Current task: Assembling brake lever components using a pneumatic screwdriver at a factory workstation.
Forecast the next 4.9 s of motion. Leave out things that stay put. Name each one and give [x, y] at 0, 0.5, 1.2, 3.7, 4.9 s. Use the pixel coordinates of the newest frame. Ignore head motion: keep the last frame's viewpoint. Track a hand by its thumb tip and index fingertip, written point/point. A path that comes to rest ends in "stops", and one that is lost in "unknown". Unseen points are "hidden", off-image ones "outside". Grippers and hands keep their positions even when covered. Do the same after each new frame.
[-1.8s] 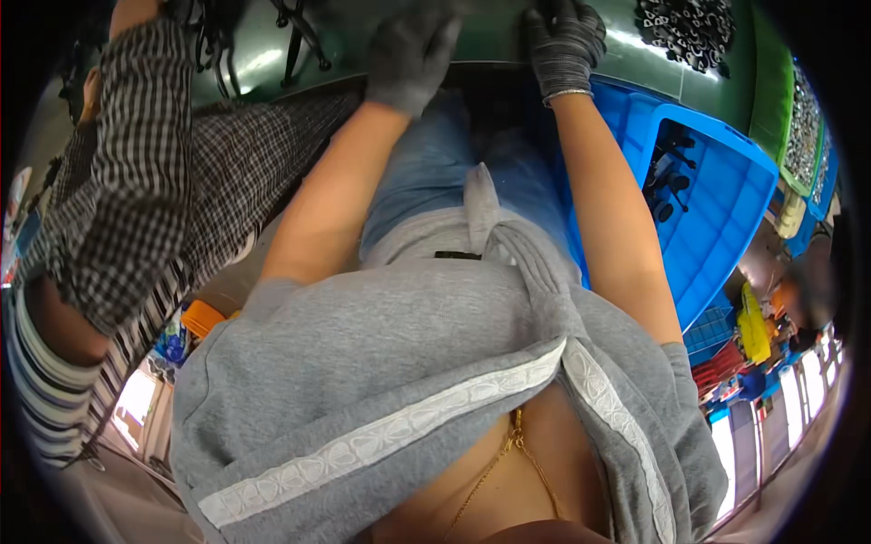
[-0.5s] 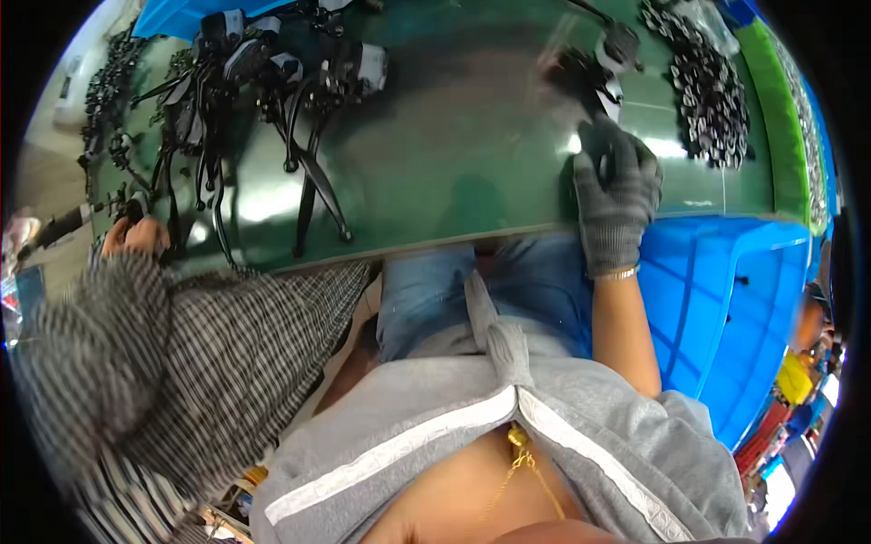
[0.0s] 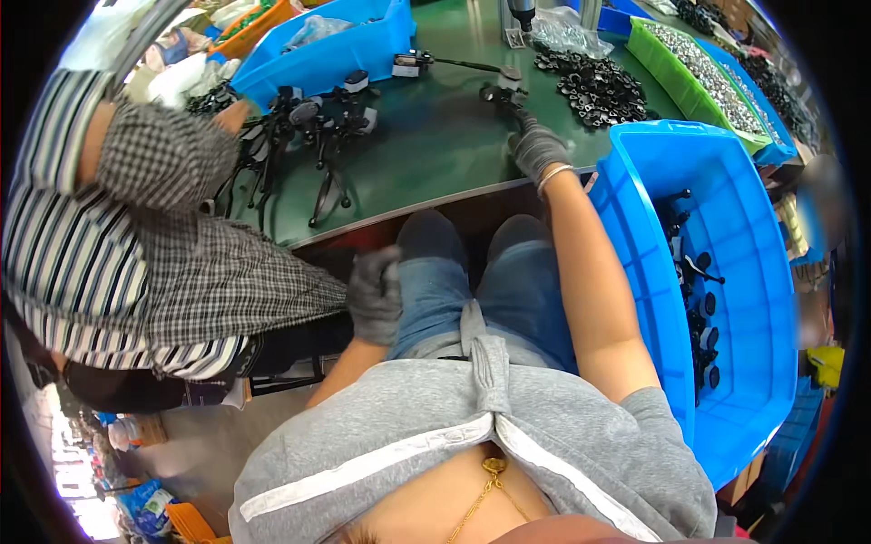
black brake lever assembly: [508, 98] [542, 80] [510, 104] stops
black brake lever assembly: [412, 63] [412, 63] [402, 86] [432, 105] [432, 105]
left hand: [399, 263]/[400, 252] [474, 111]/[471, 85] [456, 105]/[445, 87] [331, 35]/[328, 34] [190, 109]/[187, 101]
right hand: [520, 136]/[525, 114] [535, 116]/[548, 107] [512, 34]/[546, 9] unknown

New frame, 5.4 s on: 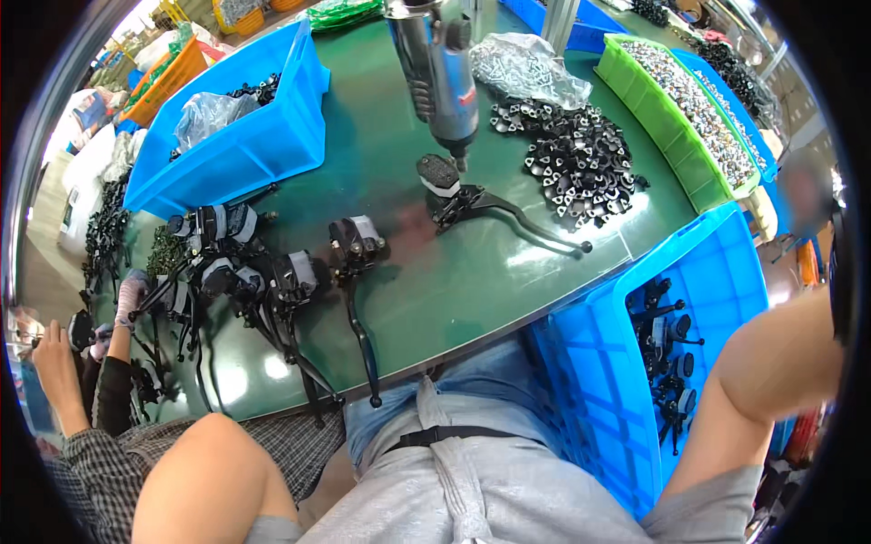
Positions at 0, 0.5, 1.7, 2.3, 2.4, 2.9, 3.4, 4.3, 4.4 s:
pneumatic screwdriver: [438, 75] hidden [418, 98] [412, 114] [409, 114] [395, 118] [435, 83] [548, 75] [537, 70]
black brake lever assembly: [354, 248] [354, 248] [400, 237] [387, 239] [387, 240] [392, 238] [380, 237] [417, 232] hidden
left hand: [99, 315]/[85, 276] [195, 391]/[176, 324] [409, 254]/[389, 214] [409, 253]/[385, 214] [408, 250]/[384, 214] [408, 256]/[388, 214] [385, 236]/[368, 210] [430, 209]/[403, 185] [452, 225]/[430, 196]

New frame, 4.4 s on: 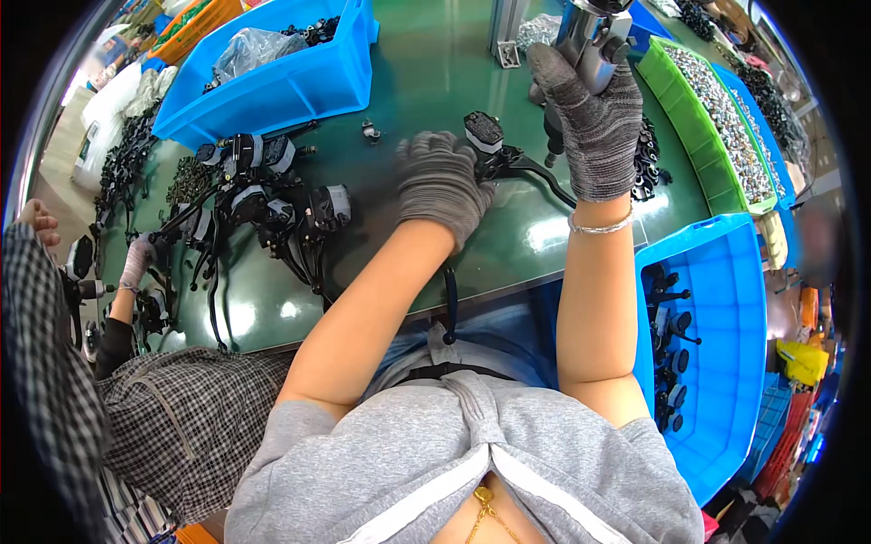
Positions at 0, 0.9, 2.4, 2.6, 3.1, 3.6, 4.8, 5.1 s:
pneumatic screwdriver: [587, 54] [511, 56] [501, 74] [499, 76] [585, 57] [571, 58] stops
black brake lever assembly: [499, 156] [480, 166] [481, 172] [480, 170] [488, 165] [488, 165] hidden hidden
left hand: [485, 179]/[469, 150] [480, 170]/[472, 147] [489, 178]/[472, 146] [485, 179]/[474, 154] [488, 133]/[468, 120] [456, 218]/[445, 179] [259, 176]/[224, 162] [238, 181]/[203, 169]
right hand: [532, 57]/[552, 52] [481, 12]/[483, 26] [445, 33]/[460, 45] [443, 32]/[462, 36] [526, 56]/[557, 38] [501, 193]/[551, 151] [328, 240]/[323, 209] [617, 369]/[626, 329]

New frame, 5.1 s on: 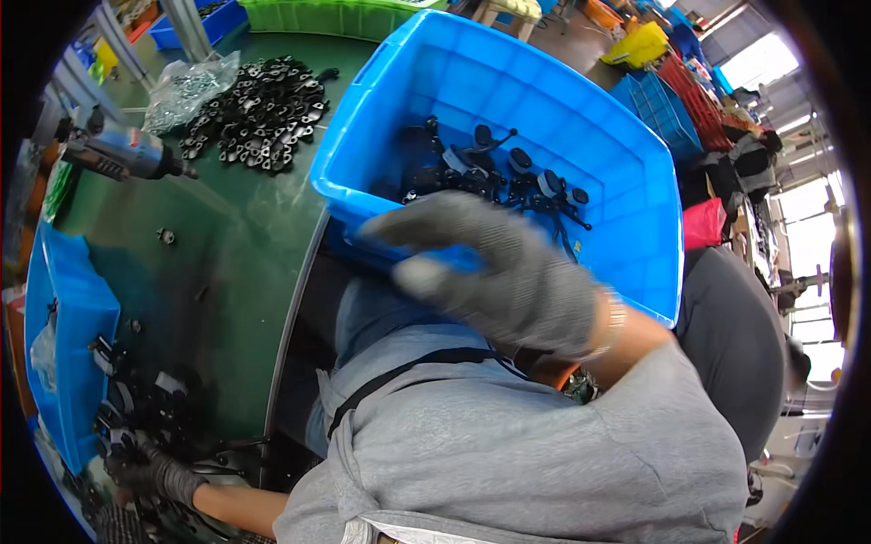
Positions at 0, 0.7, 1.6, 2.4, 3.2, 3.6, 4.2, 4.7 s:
brake lever assembly with shiny handle: hidden hidden [563, 172] [446, 142] [139, 277] [177, 200] [80, 289] [115, 331]
black brake lever assembly: hidden hidden hidden [261, 59] [135, 360] [130, 192] [98, 269] [89, 305]
black brake lever assembly: hidden [575, 285] [555, 282] hidden [294, 322] [282, 357] [279, 298] hidden
left hand: [131, 437]/[110, 456] [139, 413]/[112, 422] [159, 383]/[134, 373] [211, 363]/[180, 353] [204, 354]/[187, 339] [191, 248]/[187, 248] [58, 338]/[26, 339] [114, 329]/[86, 331]
right hand: [396, 282]/[377, 236] [550, 212]/[561, 194] [544, 211]/[545, 212] [430, 155]/[392, 120] [179, 290]/[179, 266] [207, 236]/[214, 227] [136, 275]/[131, 256] [160, 298]/[157, 273]

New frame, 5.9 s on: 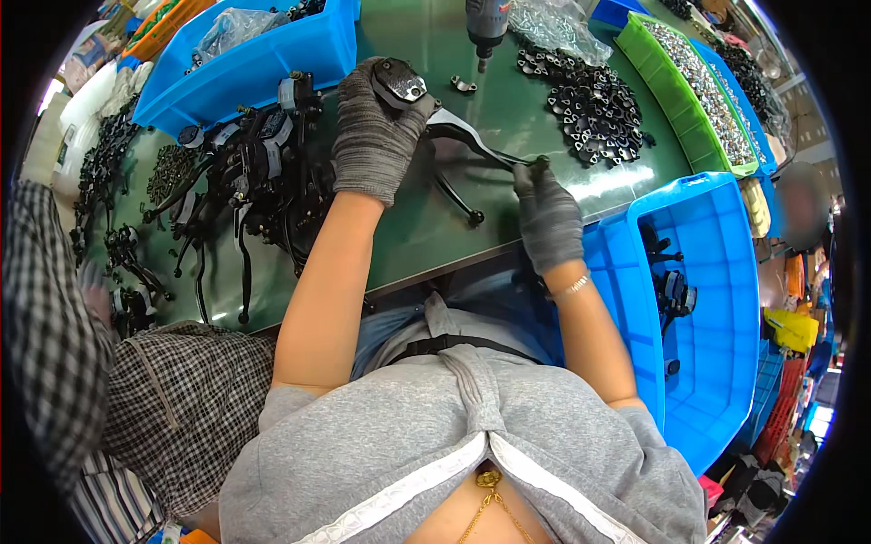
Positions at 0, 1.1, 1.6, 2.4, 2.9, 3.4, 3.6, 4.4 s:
pneumatic screwdriver: [486, 20] [486, 20] [537, 18] [497, 47] [482, 55] [478, 59] [479, 58] [459, 67]
brake lever assembly with shiny handle: [406, 102] [389, 115] stops
black brake lever assembly: hidden [514, 131] [475, 146] stops
left hand: [429, 98]/[383, 63] [421, 183]/[427, 126] [418, 192]/[438, 146] [442, 188]/[414, 140] [440, 185]/[423, 159] [453, 181]/[430, 138] [454, 181]/[428, 134] [451, 171]/[424, 143]
right hand: [518, 177]/[531, 175] [525, 186]/[529, 154] [518, 40]/[558, 17] [445, 48]/[455, 13] [453, 29]/outside [445, 58]/[437, 21] [443, 54]/[437, 27] [411, 55]/[406, 36]

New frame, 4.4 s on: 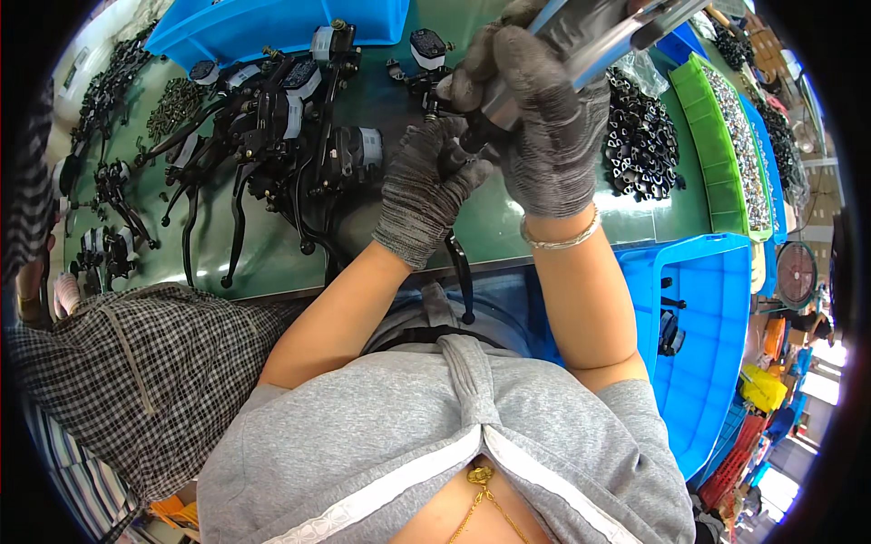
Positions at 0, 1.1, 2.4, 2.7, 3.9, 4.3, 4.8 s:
pneumatic screwdriver: [542, 68] [642, 74] [532, 18] [531, 22] [610, 22] [662, 47] [547, 4]
brake lever assembly with shiny handle: [438, 101] [478, 106] [463, 110] [462, 109] [470, 108] [479, 129] [479, 129]
black brake lever assembly: [429, 58] [429, 58] [429, 58] [429, 58] [429, 58] [429, 58] [476, 48]
black brake lever assembly: [456, 156] [440, 198] stops
left hand: [490, 170]/[468, 132] [462, 120]/[454, 81] [486, 140]/[467, 116] [489, 142]/[470, 116] [496, 101]/[465, 91] [418, 81]/[394, 52] [479, 62]/[450, 48]
right hand: [516, 44]/[501, 17] [600, 50]/[612, 37] outside outside outside [611, 35]/[632, 31] outside

